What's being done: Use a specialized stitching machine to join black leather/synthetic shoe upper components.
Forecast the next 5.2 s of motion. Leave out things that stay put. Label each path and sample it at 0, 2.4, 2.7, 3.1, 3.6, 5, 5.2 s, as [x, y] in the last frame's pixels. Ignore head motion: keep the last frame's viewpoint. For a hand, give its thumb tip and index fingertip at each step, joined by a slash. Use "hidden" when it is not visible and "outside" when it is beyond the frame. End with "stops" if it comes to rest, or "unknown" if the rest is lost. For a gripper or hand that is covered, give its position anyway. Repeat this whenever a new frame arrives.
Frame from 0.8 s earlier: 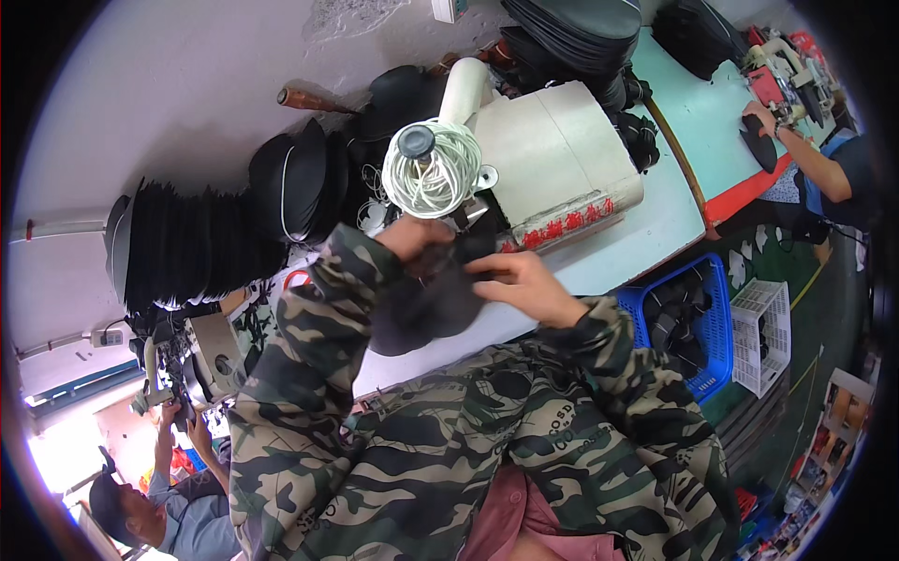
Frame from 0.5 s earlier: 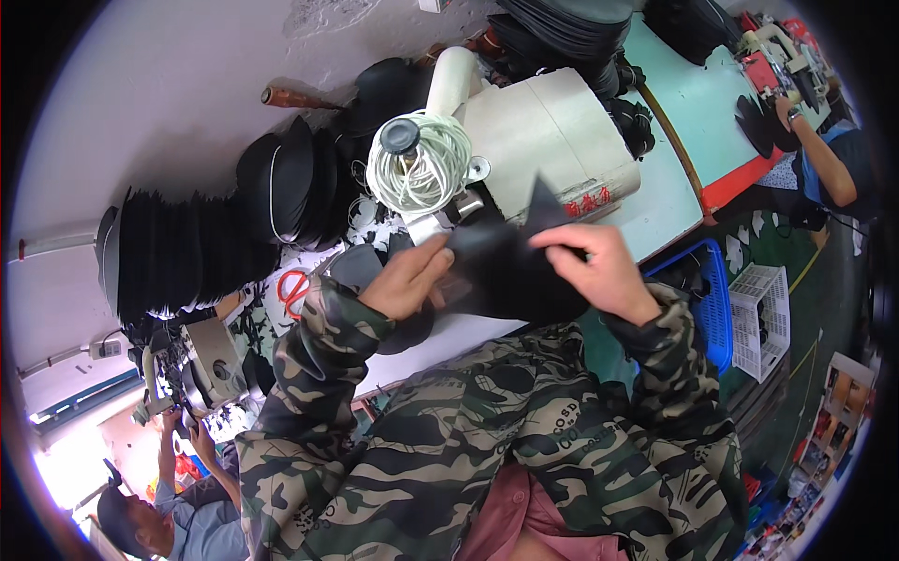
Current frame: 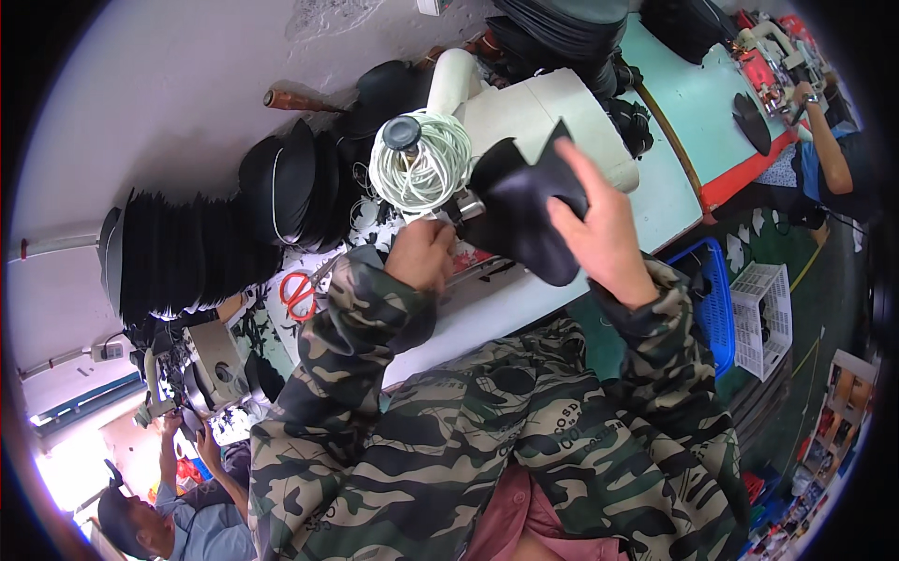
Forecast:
black leather shoe upper piece: [531, 208] [585, 139] [585, 139] hidden hidden hidden hidden
black leather shoe upper piece: hidden [519, 213] [606, 114] [586, 152] stops
black leather shoe upper piece: hidden hidden [388, 312] [394, 306] [456, 319] [477, 288] [531, 238]
left hand: [450, 231]/[452, 248] [450, 232]/[448, 252] [385, 272]/[384, 258] [383, 277]/[379, 272] [433, 297]/[426, 301] [452, 247]/[451, 248] [454, 259]/[462, 270]
right hand: [555, 200]/[560, 146] [545, 217]/[537, 192] [624, 176]/[607, 152] [504, 310]/[492, 294] [479, 308]/[463, 284] [511, 278]/[500, 257] [570, 250]/[564, 226]

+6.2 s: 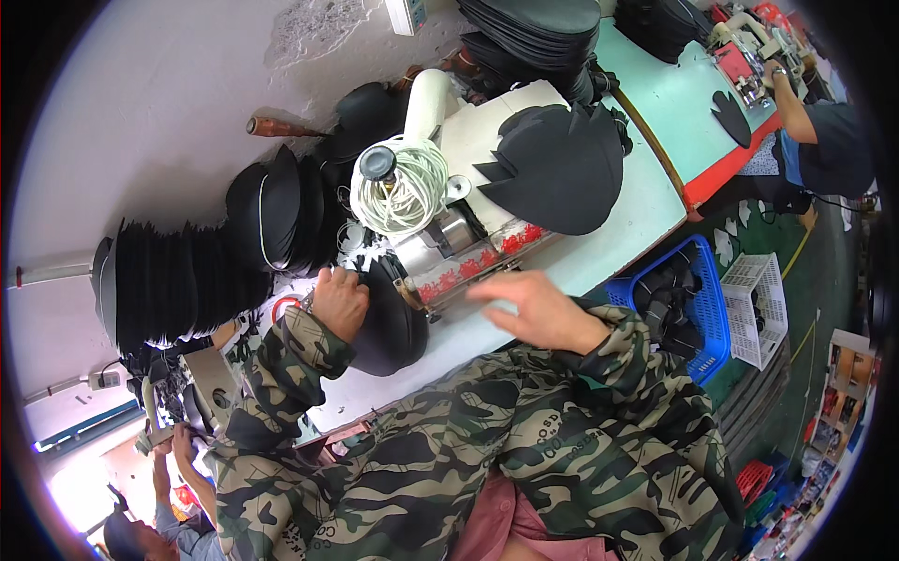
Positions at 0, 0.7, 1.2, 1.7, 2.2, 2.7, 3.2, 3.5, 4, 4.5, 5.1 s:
black leather shoe upper piece: [384, 327] [385, 310] [498, 267] [501, 247] [589, 115] [564, 148] [572, 162] stops
black leather shoe upper piece: hidden hidden hidden [386, 337] [386, 337] [382, 334] [394, 341] [447, 334] [400, 320] [472, 299] [492, 240]
left hand: [361, 295]/[360, 289] [397, 253]/[398, 264] [437, 287]/[442, 297] [427, 265]/[426, 279] [348, 295]/[351, 273] [368, 295]/[369, 287] [382, 310]/[377, 301] [437, 322]/[429, 307] [402, 275]/[403, 292] [446, 272]/[451, 273] [434, 252]/[433, 265]
right hand: [492, 310]/[475, 289] [421, 321]/[407, 284] [539, 264]/[525, 245] [537, 244]/[528, 220] [617, 180]/[617, 124] [551, 207]/[552, 169] [508, 330]/[488, 307] [494, 323]/[477, 303] [429, 336]/[416, 300] [504, 286]/[491, 268] [529, 234]/[526, 203]

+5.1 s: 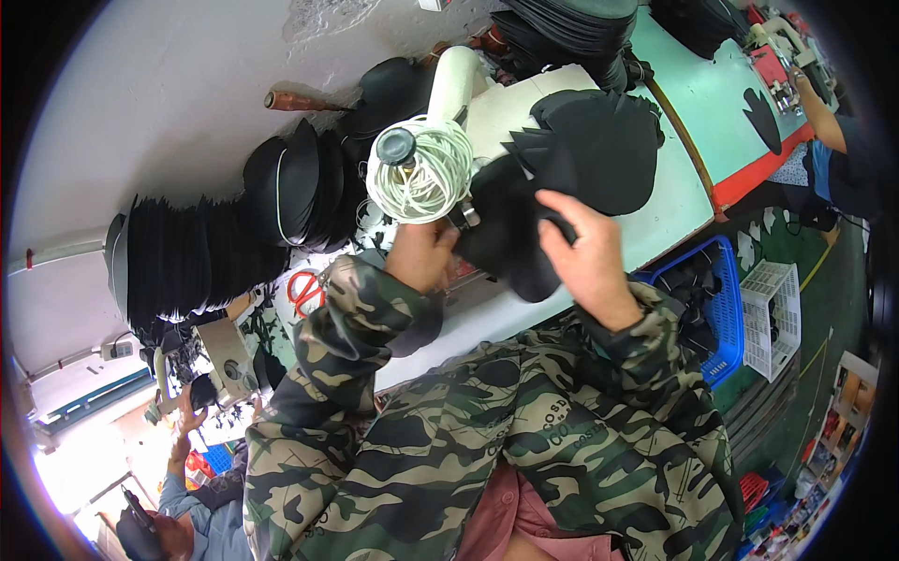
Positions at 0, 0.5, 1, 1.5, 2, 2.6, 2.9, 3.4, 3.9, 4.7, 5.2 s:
black leather shoe upper piece: [510, 229] [610, 150] [610, 150] [610, 150] [610, 150] [610, 150] hidden hidden hidden hidden hidden
black leather shoe upper piece: [419, 328] [403, 313] [409, 321] [407, 304] [485, 266] [540, 216] [598, 147] [607, 152] [607, 152] [607, 152] hidden
black leather shoe upper piece: hidden hidden hidden hidden hidden [420, 329] [397, 310] [427, 339] [438, 309] [529, 251] [575, 205]
left hand: [450, 236]/[449, 249] [383, 282]/[384, 270] [396, 302]/[393, 291] [416, 252]/[419, 263] [463, 246]/[463, 250] [450, 233]/[450, 246] [385, 280]/[383, 266] [424, 325]/[421, 311] [431, 278]/[432, 292] [454, 264]/[465, 257] [420, 239]/[419, 240]
right hand: [548, 223]/[546, 191] [566, 233]/[558, 206] [508, 329]/[487, 308] [450, 308]/[434, 275] [521, 265]/[509, 248] [574, 213]/[579, 168] [626, 179]/[618, 145] [502, 326]/[483, 308] [462, 314]/[452, 287] [570, 257]/[560, 238] [623, 203]/[639, 154]

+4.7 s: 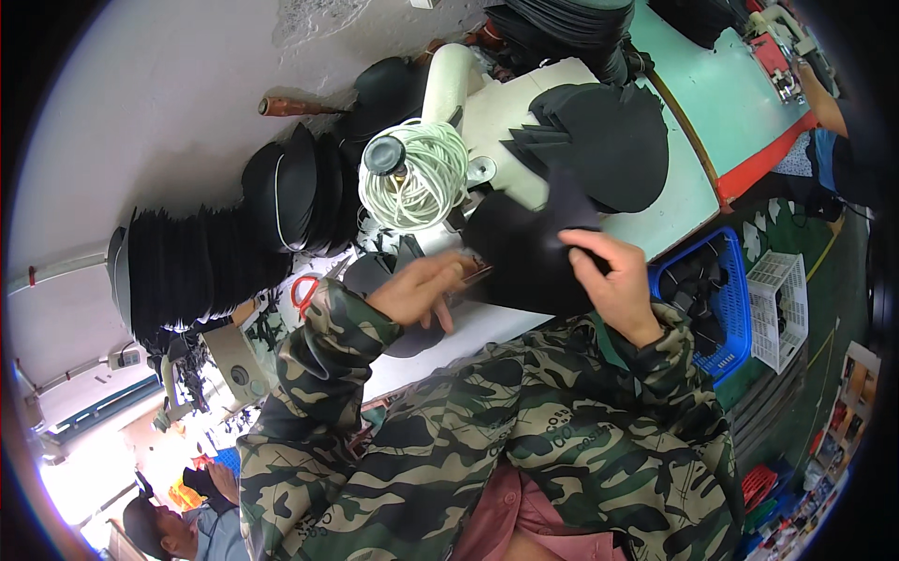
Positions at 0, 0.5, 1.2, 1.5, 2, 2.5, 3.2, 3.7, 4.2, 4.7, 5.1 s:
black leather shoe upper piece: [531, 250] [576, 203] [607, 144] [607, 144] [607, 144] [607, 144] [607, 144] [607, 144] hidden hidden hidden
black leather shoe upper piece: hidden [411, 321] [411, 321] [411, 321] [481, 317] [409, 302] [533, 237] [509, 234] [604, 173] [601, 150] [601, 150]
left hand: [456, 264]/[468, 257] [421, 240]/[421, 241] [378, 279]/[380, 273] [380, 273]/[381, 263] [459, 320]/[459, 312] [413, 249]/[416, 264] [453, 256]/[462, 261] [433, 236]/[433, 257] [408, 243]/[407, 238] [387, 306]/[386, 301] [425, 270]/[426, 282]
right hand: [572, 255]/[562, 236] [625, 200]/[640, 149] [368, 181]/[375, 144] [369, 174]/[371, 142] [522, 306]/[504, 297] [443, 308]/[430, 272] [568, 241]/[559, 219] [561, 221]/[579, 150] [651, 180]/[647, 145] [519, 317]/[502, 300] [457, 321]/[442, 285]

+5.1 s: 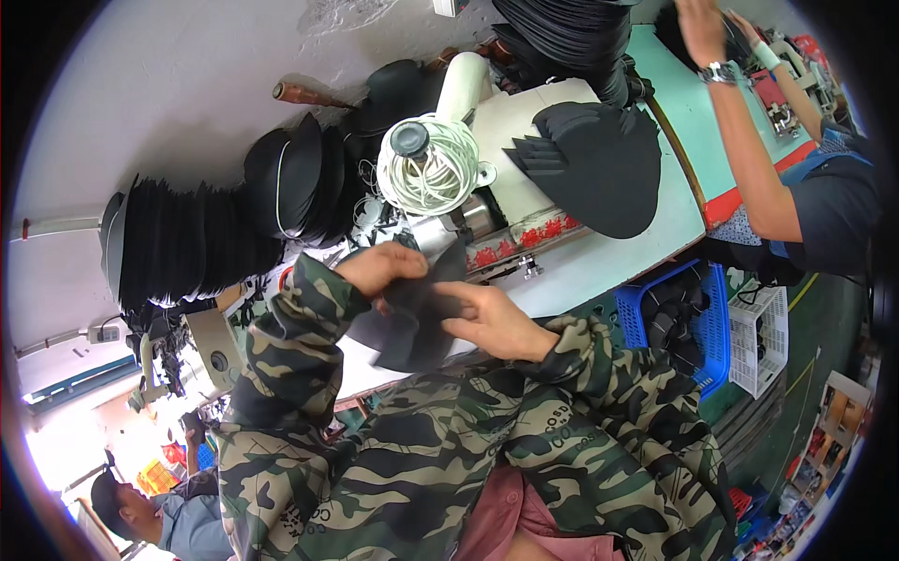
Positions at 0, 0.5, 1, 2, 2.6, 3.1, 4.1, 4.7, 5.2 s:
black leather shoe upper piece: [419, 311] [465, 278] [504, 238] [603, 168] [603, 168] [603, 168] hidden hidden hidden
black leather shoe upper piece: hidden hidden [406, 323] [458, 317] [398, 297] [503, 267] [607, 167] stops
black leather shoe upper piece: hidden hidden hidden hidden hidden [408, 325] [388, 304] [461, 316] [426, 292]
left hand: [421, 268]/[421, 280] [453, 242]/[456, 249] [441, 239]/[442, 261] [442, 315]/[439, 311] [415, 240]/[422, 251] [456, 249]/[463, 248] [368, 280]/[367, 275] [438, 282]/[436, 292] [435, 227]/[439, 236]
right hand: [449, 320]/[436, 284] [485, 285]/[474, 264] [541, 247]/[536, 222] [498, 328]/[480, 310] [445, 300]/[436, 260] [547, 278]/[535, 260] [590, 240]/[585, 210] [490, 296]/[477, 275] [466, 291]/[455, 262]

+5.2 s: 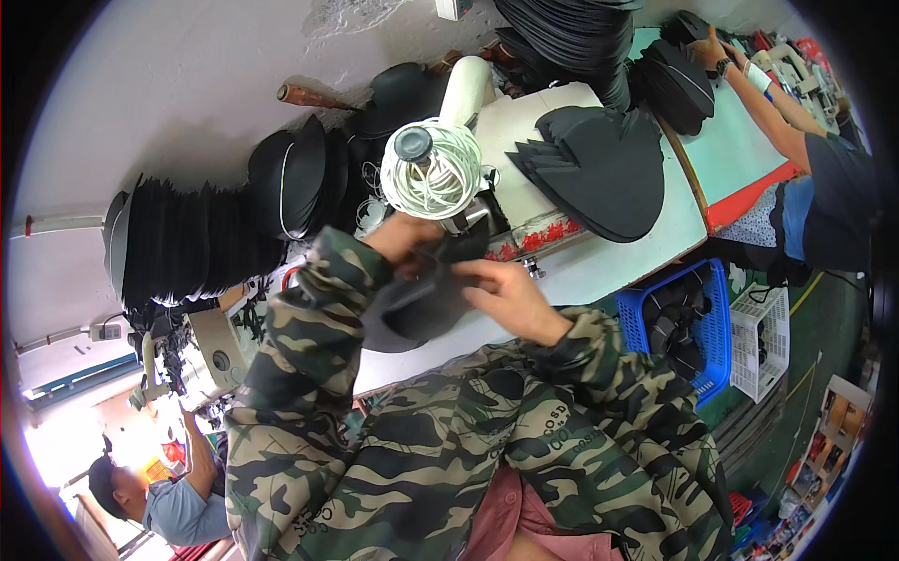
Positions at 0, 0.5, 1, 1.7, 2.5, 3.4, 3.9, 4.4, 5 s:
black leather shoe upper piece: [426, 295] [528, 244] [618, 172] [606, 171] [606, 171] [606, 171] [606, 171] hidden hidden
black leather shoe upper piece: hidden hidden [391, 313] [386, 309] [404, 310] [516, 257] [494, 246] [612, 172] [612, 172]
black leather shoe upper piece: hidden hidden hidden hidden hidden hidden [407, 327] [391, 309] [444, 329]
left hand: [434, 230]/[438, 239] [454, 263]/[460, 270] [391, 251]/[389, 244] [364, 290]/[363, 277] [415, 256]/[416, 274] [445, 253]/[456, 262] [444, 232]/[443, 245] [366, 290]/[366, 277] [431, 335]/[432, 324]
right hand: [465, 293]/[454, 265] [564, 247]/[556, 228] [654, 198]/[662, 154] [514, 290]/[509, 267] [432, 328]/[423, 287] [552, 261]/[546, 238] [528, 244]/[522, 220] [639, 215]/[634, 178] [500, 338]/[480, 322]

